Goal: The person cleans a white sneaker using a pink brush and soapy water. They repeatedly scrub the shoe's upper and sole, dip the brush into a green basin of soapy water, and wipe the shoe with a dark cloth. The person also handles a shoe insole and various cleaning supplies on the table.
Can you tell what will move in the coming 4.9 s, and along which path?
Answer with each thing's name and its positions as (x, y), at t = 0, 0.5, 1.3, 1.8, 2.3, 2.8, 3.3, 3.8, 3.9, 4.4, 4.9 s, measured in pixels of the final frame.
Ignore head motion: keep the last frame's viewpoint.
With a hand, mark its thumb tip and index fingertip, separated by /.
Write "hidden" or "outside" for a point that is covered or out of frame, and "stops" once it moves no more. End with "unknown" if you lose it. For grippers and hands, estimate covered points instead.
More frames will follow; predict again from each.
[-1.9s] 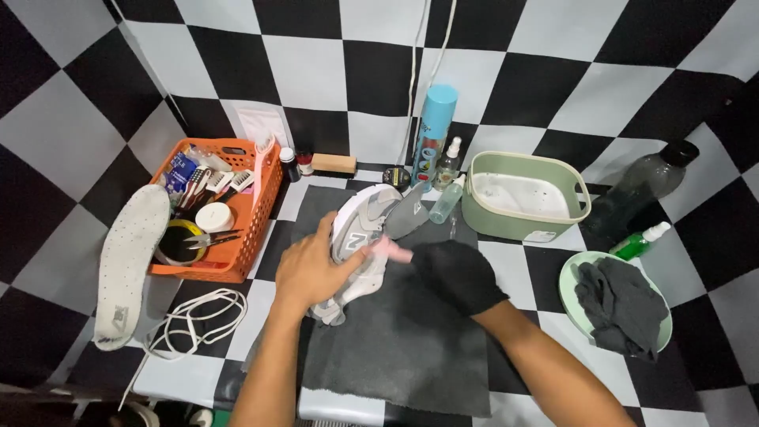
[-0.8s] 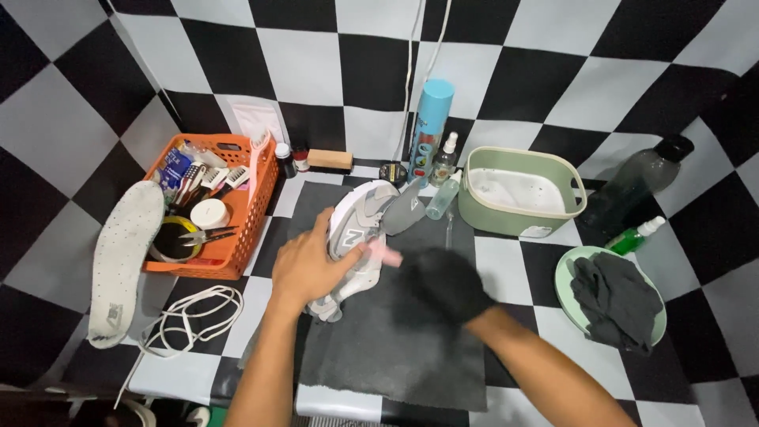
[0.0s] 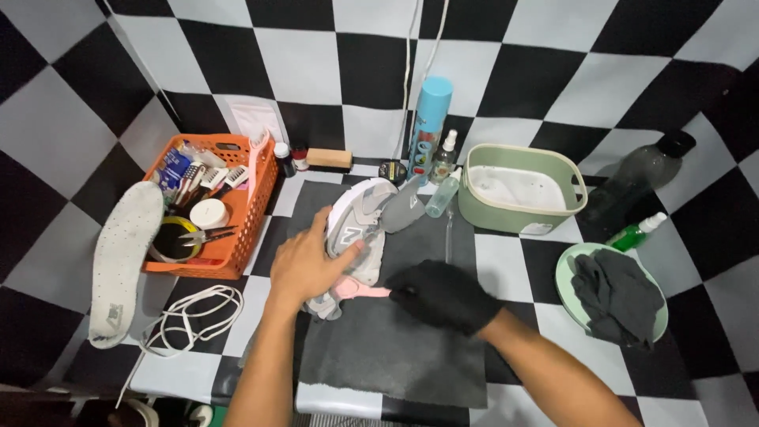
long pink scrubbing brush: (385, 293) (402, 245) (379, 300) (392, 288) (408, 262) (434, 263) (546, 190) (539, 197) (537, 198) (530, 201) (528, 200)
right hand: (391, 290)/(395, 297) (409, 251)/(418, 242) (388, 301)/(393, 303) (402, 290)/(404, 281) (419, 271)/(425, 262) (456, 261)/(441, 262) (557, 195)/(557, 187) (546, 196)/(544, 191) (543, 198)/(544, 195) (534, 197)/(532, 197) (537, 194)/(534, 193)

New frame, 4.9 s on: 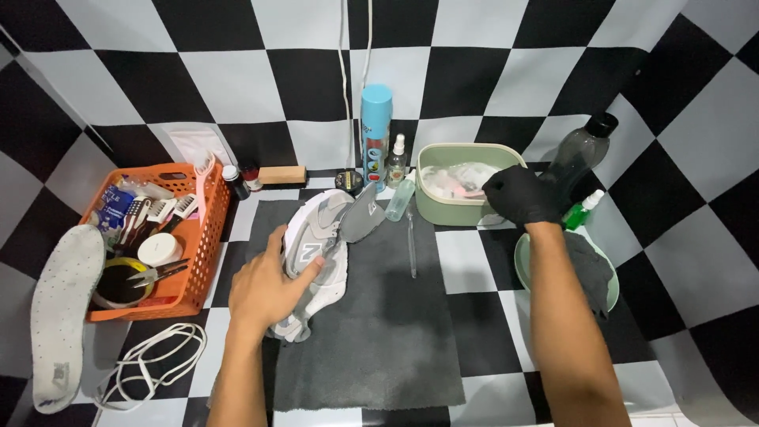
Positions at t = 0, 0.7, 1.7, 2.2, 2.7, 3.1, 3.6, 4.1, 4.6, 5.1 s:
long pink scrubbing brush: (480, 193) (491, 157) (490, 146) (496, 138) (495, 136) (494, 136) (495, 134) (502, 138) (506, 136) (512, 128)
right hand: (487, 186)/(484, 186) (507, 162)/(506, 155) (513, 155)/(509, 145) (517, 149)/(516, 140) (515, 151)/(517, 139) (516, 151)/(515, 140) (521, 140)/(524, 127) (533, 149)/(525, 138) (531, 147)/(525, 137) (535, 141)/(529, 130)

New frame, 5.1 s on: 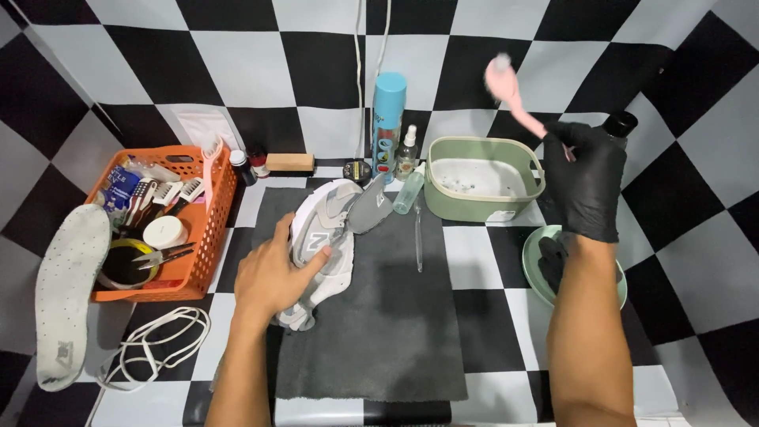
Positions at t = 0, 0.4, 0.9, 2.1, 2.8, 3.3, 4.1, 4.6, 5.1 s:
white and grey sneaker: (320, 248) (321, 248) (321, 248) (319, 247) (318, 245) (317, 245) (306, 247) stops
long pink scrubbing brush: (530, 122) (525, 125) (530, 119) (374, 263) (365, 272) (354, 279) (355, 284) (370, 240) (363, 250)
right hand: (554, 136)/(548, 125) (552, 141)/(546, 133) (556, 136)/(543, 119) (392, 260)/(383, 259) (372, 275)/(374, 278) (362, 275)/(368, 278) (377, 283)/(363, 282) (385, 247)/(382, 237) (370, 252)/(370, 245)

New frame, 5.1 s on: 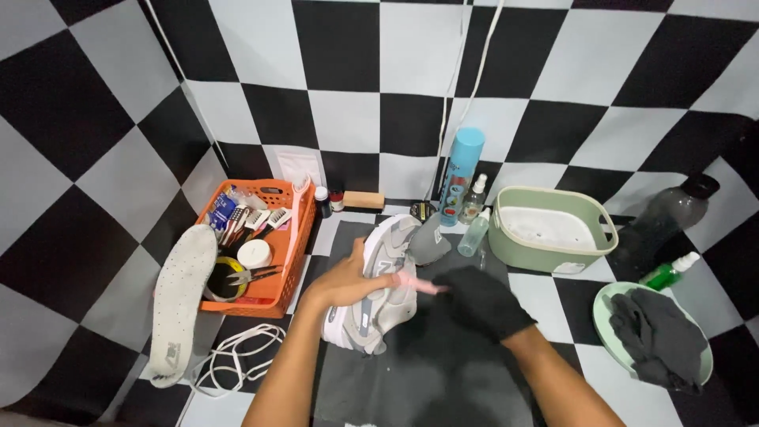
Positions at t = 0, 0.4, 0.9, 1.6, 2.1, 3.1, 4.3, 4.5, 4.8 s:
long pink scrubbing brush: (431, 288) (425, 300) (422, 323) (417, 329) (436, 277) (432, 296) (419, 322) (429, 286) (429, 300)
right hand: (439, 291)/(437, 285) (438, 308)/(433, 309) (435, 314)/(431, 316) (436, 328)/(417, 327) (447, 283)/(449, 272) (444, 289)/(443, 288) (418, 321)/(421, 316) (438, 285)/(441, 285) (435, 294)/(440, 292)

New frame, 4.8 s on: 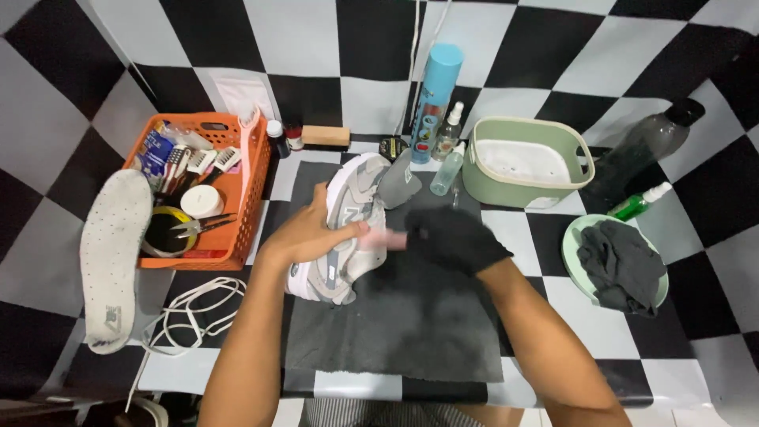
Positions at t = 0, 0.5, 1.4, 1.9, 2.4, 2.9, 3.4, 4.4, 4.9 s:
long pink scrubbing brush: (400, 241) (394, 239) (394, 224) (377, 263) (423, 228) (539, 152) (549, 159) (523, 167) (574, 124)
left hand: (367, 223)/(329, 192) (372, 225)/(329, 190) (356, 216)/(325, 188) (353, 216)/(321, 188) (354, 214)/(323, 188) (353, 214)/(321, 186) (366, 226)/(344, 161) (360, 227)/(344, 172) (356, 225)/(343, 167)
right hand: (406, 234)/(411, 232) (387, 236)/(397, 240) (405, 219)/(408, 222) (387, 258)/(390, 259) (438, 223)/(439, 223) (560, 175)/(558, 151) (566, 167)/(567, 154) (541, 171)/(537, 165) (597, 146)/(593, 132)

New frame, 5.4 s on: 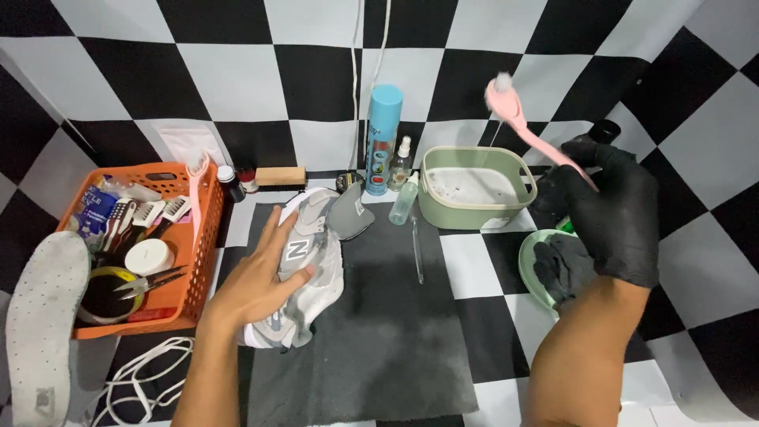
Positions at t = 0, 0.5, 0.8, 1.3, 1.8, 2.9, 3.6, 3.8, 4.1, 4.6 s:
long pink scrubbing brush: (542, 145) (511, 199) (509, 182) (529, 171) (537, 154) (500, 242) stops
small pale green spray bottle: (403, 200) (403, 200) (403, 200) (403, 200) (403, 200) (403, 200) (405, 193) (394, 199) (352, 193) (242, 189)
left hand: (314, 268)/(296, 212) (313, 268)/(296, 213) (312, 269)/(295, 213) (314, 269)/(297, 212) (314, 268)/(297, 212) (319, 273)/(298, 219) (315, 268)/(295, 215) (313, 271)/(295, 218) (318, 284)/(300, 221) (322, 289)/(303, 226)
right hand: (568, 175)/(560, 153) (541, 205)/(523, 195) (536, 190)/(528, 180) (556, 183)/(545, 178) (553, 178)/(540, 158) (460, 251)/(473, 219) (393, 196)/(419, 187) (390, 205)/(396, 207) (340, 214)/(348, 174) (228, 206)/(245, 177)

